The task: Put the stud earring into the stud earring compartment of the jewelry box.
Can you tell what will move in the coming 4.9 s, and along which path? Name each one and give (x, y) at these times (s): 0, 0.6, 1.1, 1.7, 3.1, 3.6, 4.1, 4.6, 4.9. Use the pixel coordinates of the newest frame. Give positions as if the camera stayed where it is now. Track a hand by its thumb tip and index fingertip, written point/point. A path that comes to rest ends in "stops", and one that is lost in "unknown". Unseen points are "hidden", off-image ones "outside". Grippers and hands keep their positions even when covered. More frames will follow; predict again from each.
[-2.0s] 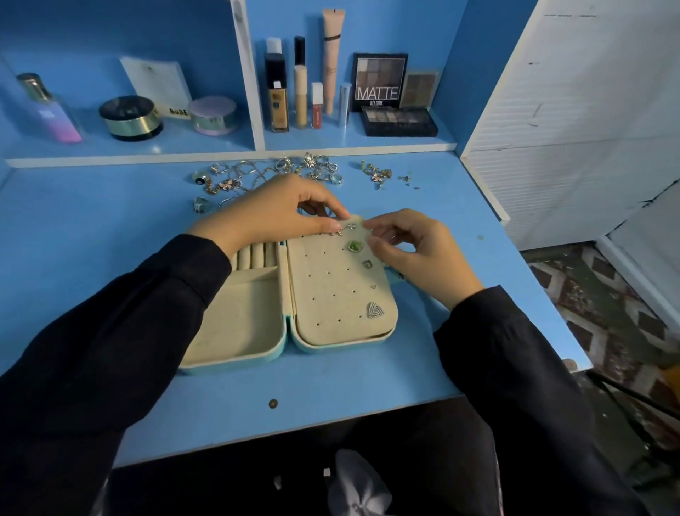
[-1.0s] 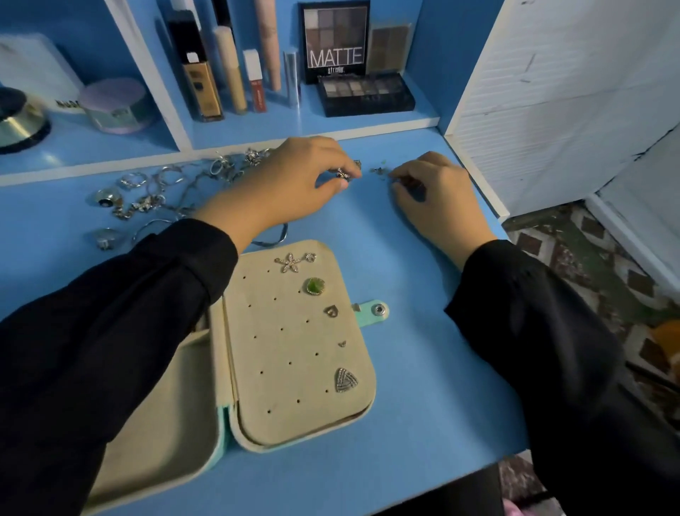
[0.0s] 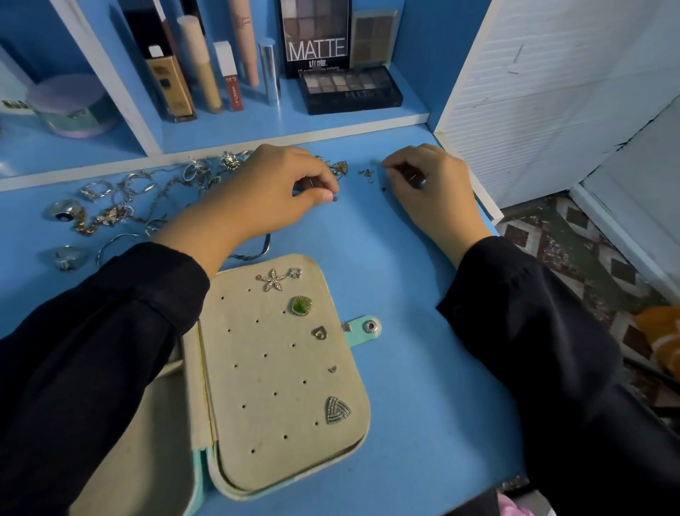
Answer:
beige perforated earring panel of the jewelry box: (283, 372) (283, 372) (283, 372) (283, 372) (286, 370) (283, 374) (263, 380) (184, 401) (174, 405)
small bow-shaped stud earring: (335, 198) (335, 197) (326, 187) (286, 265) (282, 306) (278, 304) (255, 298) hidden hidden
left hand: (329, 191)/(335, 187) (326, 192)/(333, 192) (317, 182)/(326, 180) (276, 263)/(285, 263) (269, 307)/(285, 305) (279, 298)/(274, 266) (253, 296)/(251, 253) (156, 327)/(153, 260) (151, 320)/(129, 264)
right hand: (396, 169)/(386, 167) (387, 157)/(378, 160) (373, 171)/(367, 165) (343, 248)/(337, 257) (334, 267)/(330, 276) (331, 263)/(326, 272) (310, 245)/(305, 250) (223, 270)/(219, 257) (198, 306)/(207, 287)

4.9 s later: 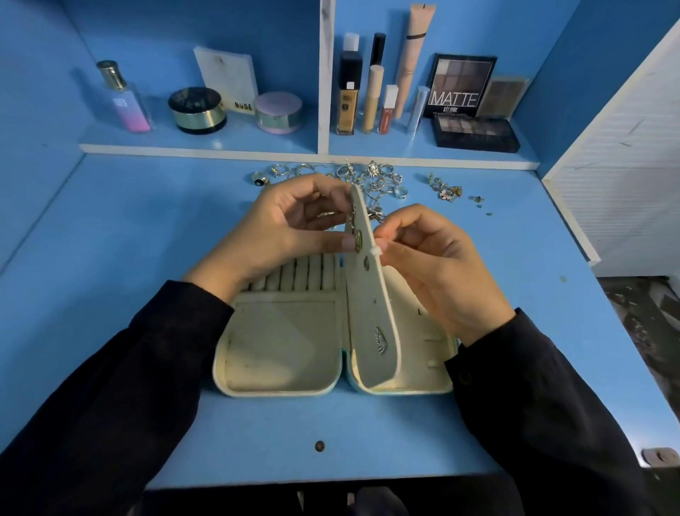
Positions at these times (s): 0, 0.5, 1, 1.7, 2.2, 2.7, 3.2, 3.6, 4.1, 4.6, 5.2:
beige perforated earring panel of the jewelry box: (370, 293) (372, 292) (371, 290) (369, 290) (376, 290) (400, 296) (406, 315) (401, 319) stops
small bow-shaped stud earring: hidden hidden hidden hidden hidden (392, 254) (414, 278) (412, 282) (414, 273) stops
gold butterfly stud earring: hidden hidden hidden hidden hidden hidden (456, 198) (456, 198) (456, 198) (448, 202) (439, 206)
left hand: (357, 243)/(350, 208) (357, 242)/(347, 208) (356, 244)/(346, 210) (354, 244)/(347, 212) (358, 251)/(354, 214) (393, 252)/(395, 213) (413, 271)/(427, 245) (411, 274)/(422, 249) (434, 203)/(430, 206) (439, 195)/(447, 192) (433, 202)/(438, 198)
right hand: (375, 247)/(379, 238) (374, 257)/(377, 246) (369, 254)/(376, 246) (365, 258)/(361, 248) (385, 225)/(370, 200) (419, 234)/(415, 213) (441, 273)/(439, 255) (437, 281)/(435, 263) (506, 234)/(496, 224) (498, 215)/(491, 213) (501, 219)/(494, 218)

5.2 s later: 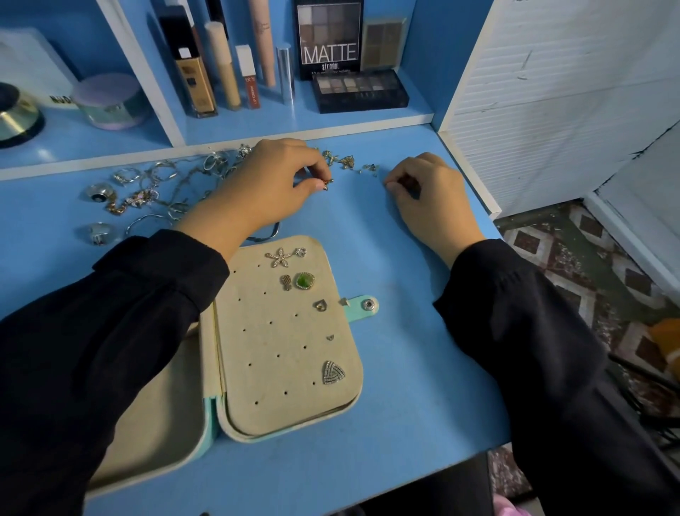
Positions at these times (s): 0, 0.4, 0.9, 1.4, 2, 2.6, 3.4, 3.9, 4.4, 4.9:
beige perforated earring panel of the jewelry box: (287, 336) (287, 336) (287, 336) (287, 336) (287, 336) (287, 336) (286, 334) (271, 340) (271, 338) (266, 341)
gold butterfly stud earring: (326, 184) hidden hidden hidden (318, 183) (297, 207) (250, 334) (250, 325) hidden hidden
tiny earring back: (386, 183) (391, 175) (388, 173) (390, 174) (391, 175) (353, 254) hidden hidden hidden hidden
left hand: (322, 180)/(327, 175) (325, 177)/(327, 175) (336, 181)/(329, 178) (322, 175)/(326, 178) (322, 169)/(324, 169) (300, 191)/(304, 192) (258, 304)/(267, 308) (255, 301)/(264, 305) (259, 301)/(265, 308) (262, 299)/(264, 301)
right hand: (399, 185)/(392, 185) (404, 177)/(395, 180) (400, 176)/(393, 178) (401, 178)/(394, 178) (406, 180)/(392, 177) (358, 250)/(356, 252) (345, 274)/(335, 275) (325, 269)/(316, 271) (324, 270)/(315, 268) (318, 267)/(304, 268)

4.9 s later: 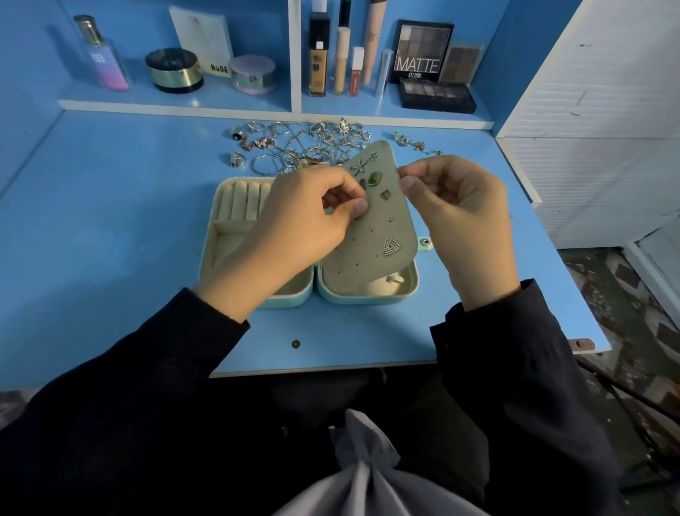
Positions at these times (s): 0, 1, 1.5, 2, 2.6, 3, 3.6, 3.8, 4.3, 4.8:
beige perforated earring panel of the jewelry box: (369, 221) (359, 214) (343, 211) (334, 212) stops
gold butterfly stud earring: hidden (347, 209) (334, 202) (324, 200) stops
left hand: (363, 204)/(367, 201) (354, 203)/(357, 178) (341, 197)/(355, 122) (327, 187)/(332, 126) (324, 187)/(328, 126) stops
right hand: (410, 183)/(405, 177) (392, 167)/(390, 162) (371, 167)/(368, 159) (350, 194)/(351, 188) (342, 202)/(335, 190) (340, 200)/(340, 189) (338, 200)/(336, 192) (336, 199)/(333, 192) stops

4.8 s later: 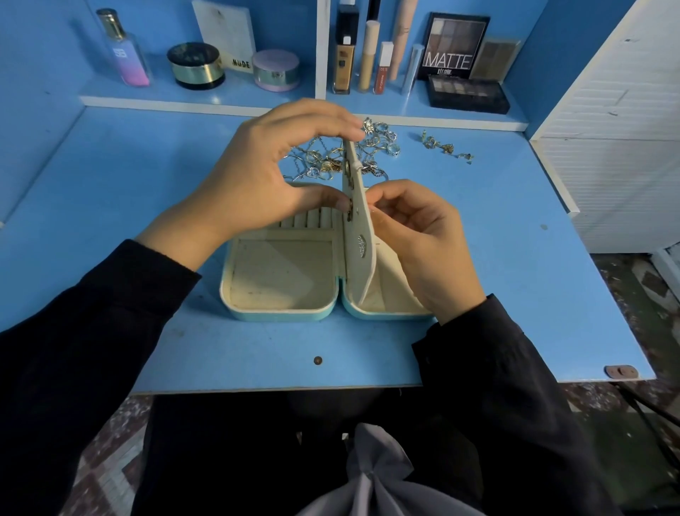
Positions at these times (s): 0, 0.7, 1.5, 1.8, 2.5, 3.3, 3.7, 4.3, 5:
beige perforated earring panel of the jewelry box: (358, 223) (382, 219) (396, 253) stops
gold butterfly stud earring: (350, 212) (372, 211) (396, 240) (398, 227) stops
green gem stud earring: (423, 136) (423, 136) (423, 136) (423, 136) (426, 138) (429, 139) (425, 137) (425, 125) (397, 172)
left hand: (353, 195)/(355, 132) (378, 206)/(384, 123) (403, 236)/(425, 186) (405, 229)/(426, 188) (424, 129)/(424, 124) (428, 130)/(426, 131) (419, 136)/(425, 131) (420, 120)/(424, 121) (389, 172)/(399, 169)
right hand: (362, 211)/(360, 205) (400, 167)/(387, 154) (432, 240)/(429, 223) (437, 232)/(431, 223) (479, 165)/(474, 160) (483, 158)/(479, 160) (483, 160)/(474, 156) (489, 163)/(482, 158) (466, 221)/(467, 221)

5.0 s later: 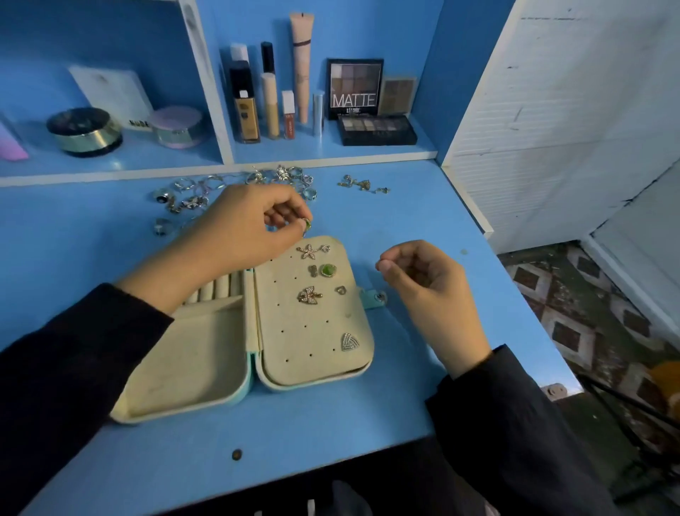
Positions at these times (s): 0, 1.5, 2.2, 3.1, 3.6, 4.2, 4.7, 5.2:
beige perforated earring panel of the jewelry box: (312, 312) (311, 305) (309, 303) (292, 298) (270, 288) (257, 288) stops
green gem stud earring: (306, 223) (303, 325) (304, 318) (284, 314) (255, 313) (237, 316) stops
left hand: (299, 224)/(308, 221) (304, 315)/(317, 309) (305, 305)/(314, 297) (297, 294)/(319, 226) (265, 286)/(271, 230) (249, 286)/(243, 230) stops
right hand: (382, 263)/(382, 264) (360, 280)/(359, 285) (358, 277)/(355, 280) (336, 266)/(335, 268) (308, 284)/(307, 280) (280, 313)/(279, 307) (276, 313)/(277, 308) (272, 313)/(268, 310)

